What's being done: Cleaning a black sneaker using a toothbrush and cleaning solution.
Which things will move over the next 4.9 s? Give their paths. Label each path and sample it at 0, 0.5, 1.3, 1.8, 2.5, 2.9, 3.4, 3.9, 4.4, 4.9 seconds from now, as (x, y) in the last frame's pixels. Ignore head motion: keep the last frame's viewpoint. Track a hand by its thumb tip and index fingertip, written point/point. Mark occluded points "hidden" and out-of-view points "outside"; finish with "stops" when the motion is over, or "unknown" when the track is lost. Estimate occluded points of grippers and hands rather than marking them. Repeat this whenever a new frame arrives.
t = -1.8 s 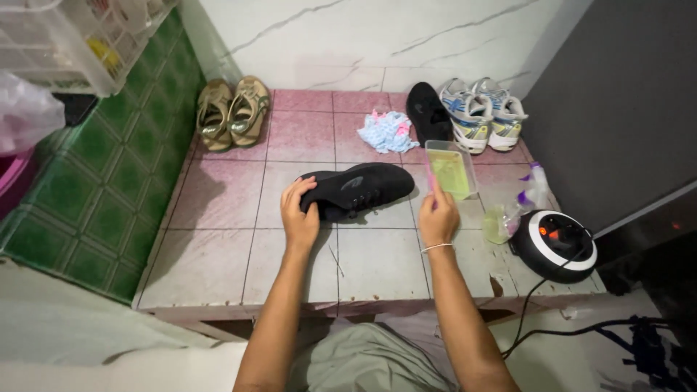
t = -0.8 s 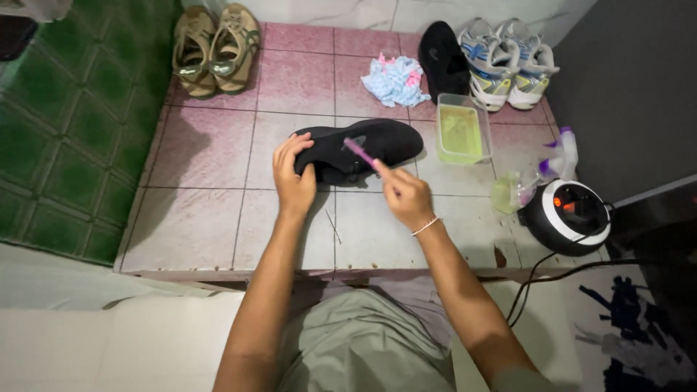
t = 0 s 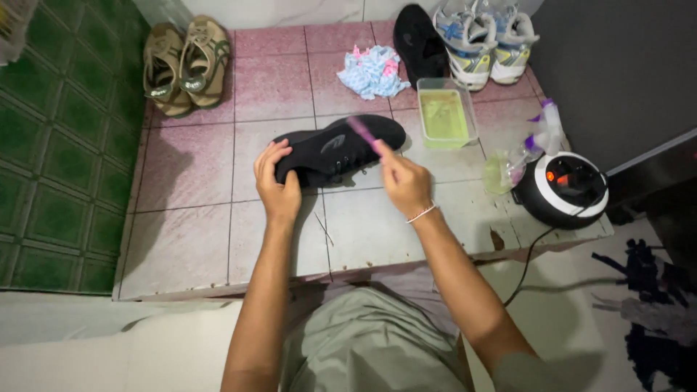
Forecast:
pink toothbrush: (371, 140) (390, 134) (370, 150) (386, 147) (447, 127) (358, 145) (355, 152) (451, 130) (353, 157) (367, 151)
left hand: (292, 172)/(293, 152) (294, 174)/(296, 156) (310, 178)/(314, 163) (312, 180)/(316, 163) (311, 177)/(314, 160) (307, 175)/(309, 158) (309, 175)/(312, 158) (309, 176)/(313, 159) (314, 175)/(307, 155) (317, 170)/(305, 154)
right hand: (391, 161)/(380, 144) (398, 153)/(389, 136) (388, 164)/(378, 148) (399, 163)/(390, 147) (448, 149)/(451, 128) (375, 160)/(363, 142) (380, 167)/(367, 151) (450, 151)/(455, 132) (375, 172)/(363, 156) (383, 168)/(373, 151)

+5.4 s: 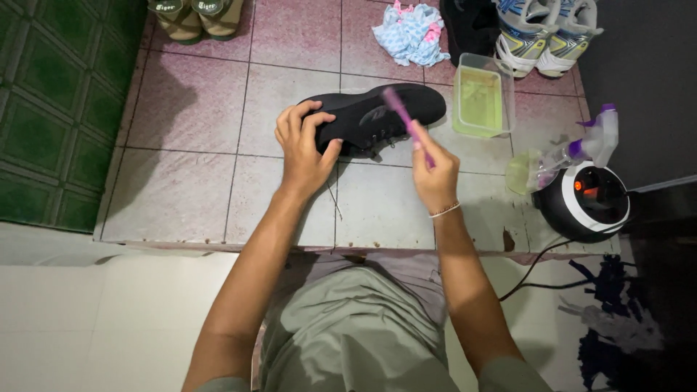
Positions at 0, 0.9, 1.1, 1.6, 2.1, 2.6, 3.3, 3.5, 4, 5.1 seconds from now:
pink toothbrush: (407, 122) (493, 119) (486, 122) (480, 122) (474, 121) (469, 117) (417, 119) (410, 121) (406, 123) (412, 122)
right hand: (418, 148)/(413, 126) (482, 142)/(493, 121) (482, 144)/(491, 125) (476, 142)/(484, 122) (471, 140)/(476, 121) (466, 135)/(468, 118) (427, 143)/(421, 119) (418, 150)/(411, 129) (418, 148)/(411, 127) (421, 148)/(417, 125)

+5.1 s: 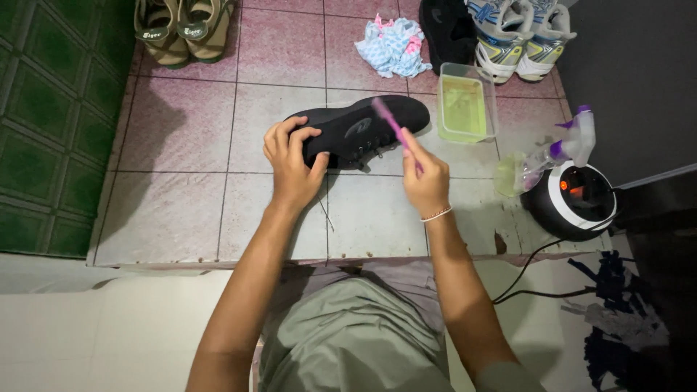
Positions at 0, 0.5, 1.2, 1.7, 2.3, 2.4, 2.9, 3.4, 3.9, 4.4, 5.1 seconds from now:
pink toothbrush: (396, 131) (384, 141) (391, 133) (477, 121) (444, 118) (415, 132) (374, 143) (379, 139) (384, 142) (388, 147) (476, 124)
left hand: (328, 151)/(320, 134) (327, 150)/(319, 134) (328, 150)/(319, 134) (331, 153)/(321, 136) (323, 156)/(313, 133) (320, 155)/(304, 133) (317, 155)/(301, 141) (317, 153)/(302, 140) (319, 153)/(304, 140) (318, 156)/(305, 144) (318, 158)/(309, 144)
right hand: (406, 155)/(401, 133) (401, 157)/(393, 137) (401, 156)/(393, 137) (475, 143)/(479, 120) (444, 144)/(446, 120) (421, 154)/(416, 133) (394, 163)/(383, 143) (394, 162)/(383, 141) (403, 161)/(394, 141) (407, 162)/(399, 143) (473, 146)/(478, 126)

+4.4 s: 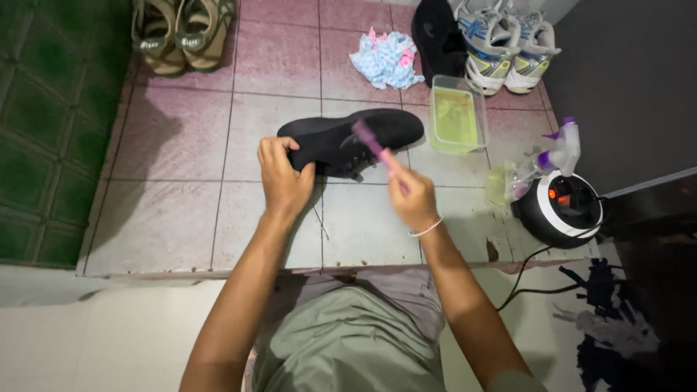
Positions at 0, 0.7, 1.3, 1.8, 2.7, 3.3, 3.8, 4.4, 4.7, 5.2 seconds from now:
pink toothbrush: (378, 151) (463, 130) (374, 160) (418, 142) (421, 142) (400, 145) (379, 159) (388, 147) (466, 134) (362, 170)
left hand: (308, 159)/(295, 147) (309, 161)/(300, 146) (312, 161)/(300, 147) (312, 163)/(298, 151) (308, 162)/(297, 150) (307, 163)/(296, 150) (308, 162)/(297, 150) (317, 166)/(311, 152) (316, 163)/(312, 150) (327, 163)/(313, 151)
right hand: (396, 166)/(389, 147) (460, 152)/(465, 132) (396, 174)/(386, 158) (419, 162)/(415, 141) (429, 161)/(427, 140) (411, 168)/(405, 149) (398, 174)/(390, 156) (403, 168)/(398, 151) (464, 153)/(468, 133) (387, 177)/(379, 160)

